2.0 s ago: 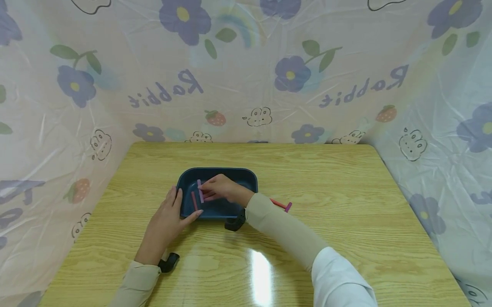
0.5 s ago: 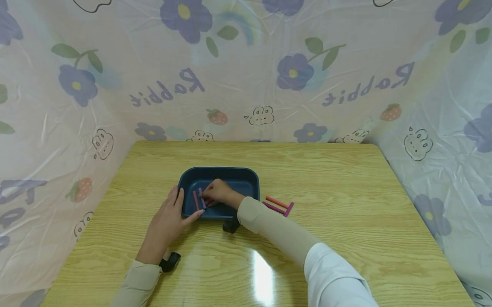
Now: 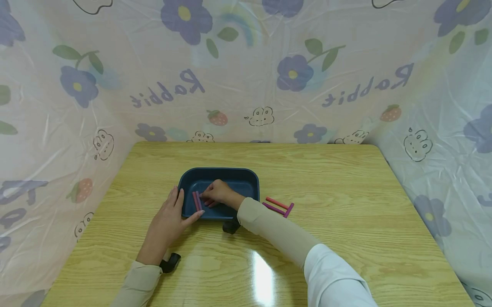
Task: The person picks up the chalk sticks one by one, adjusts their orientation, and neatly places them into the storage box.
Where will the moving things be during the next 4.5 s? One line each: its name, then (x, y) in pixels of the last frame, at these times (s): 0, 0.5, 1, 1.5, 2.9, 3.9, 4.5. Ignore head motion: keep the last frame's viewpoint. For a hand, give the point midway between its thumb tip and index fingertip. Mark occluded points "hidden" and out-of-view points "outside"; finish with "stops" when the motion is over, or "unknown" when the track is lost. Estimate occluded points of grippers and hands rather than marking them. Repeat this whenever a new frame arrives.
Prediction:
right hand: (201, 198) (202, 198) (201, 193) (200, 186) (249, 170) (279, 185) (276, 196)

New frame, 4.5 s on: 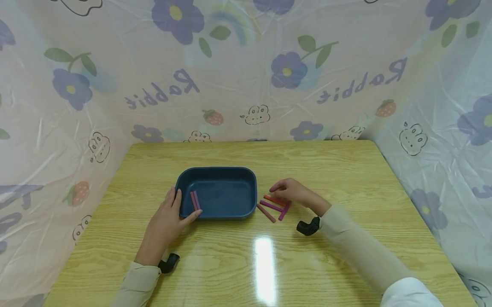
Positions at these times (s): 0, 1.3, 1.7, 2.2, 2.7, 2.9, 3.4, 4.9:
coral red chalk stick: (274, 201) (274, 201) (274, 201) (273, 200) (274, 191) (276, 186) (273, 179) (241, 187)
right hand: (273, 194) (272, 201) (272, 201) (272, 202) (273, 191) (274, 186) (272, 177) (241, 184)

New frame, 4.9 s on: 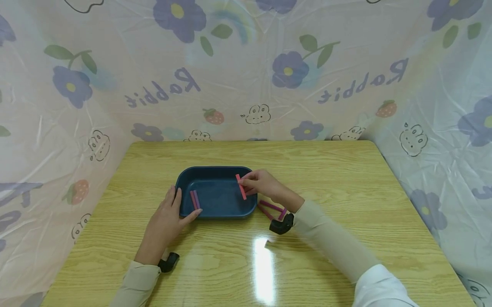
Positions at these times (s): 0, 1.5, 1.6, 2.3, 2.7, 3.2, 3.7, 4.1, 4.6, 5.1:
coral red chalk stick: (241, 187) (211, 190) (210, 190) (205, 193) (204, 195) (203, 197) (203, 197) stops
right hand: (241, 183) (211, 187) (209, 188) (204, 192) (203, 194) (202, 196) (202, 197) (202, 196) (202, 194) (202, 190)

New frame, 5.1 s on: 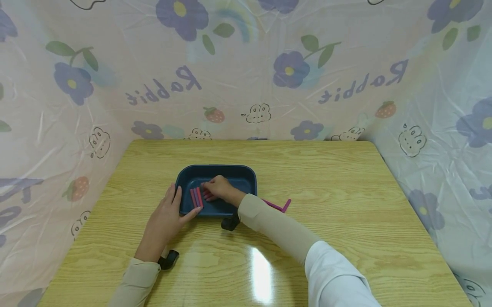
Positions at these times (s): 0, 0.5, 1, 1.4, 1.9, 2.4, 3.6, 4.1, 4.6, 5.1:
right hand: (203, 189) (201, 182) (204, 178) (217, 177) (239, 172) (256, 172) (273, 194) (270, 202) (269, 205) (269, 206)

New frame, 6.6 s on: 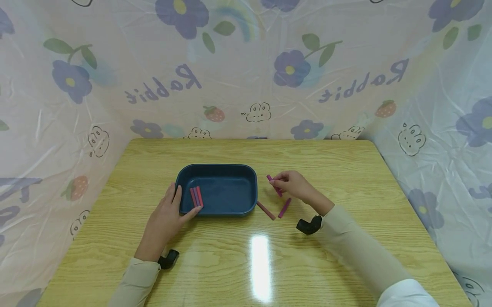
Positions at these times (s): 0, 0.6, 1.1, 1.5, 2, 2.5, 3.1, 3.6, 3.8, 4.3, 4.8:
magenta chalk stick: (274, 185) (270, 180) (260, 178) (250, 180) (239, 184) (229, 185) (219, 187) (212, 189) (209, 191) stops
right hand: (273, 183) (270, 177) (260, 175) (250, 178) (239, 181) (229, 182) (218, 184) (211, 187) (208, 188) stops

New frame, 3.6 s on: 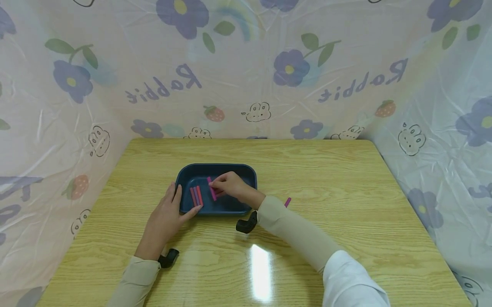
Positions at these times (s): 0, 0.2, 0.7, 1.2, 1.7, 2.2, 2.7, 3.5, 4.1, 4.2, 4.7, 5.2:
magenta chalk stick: (212, 188) (209, 190) (206, 190) (206, 192) (205, 192) stops
right hand: (211, 186) (208, 188) (204, 189) (206, 190) (205, 191) (204, 191) (204, 191) (204, 191) (205, 190) (205, 190) (206, 186) (230, 174)

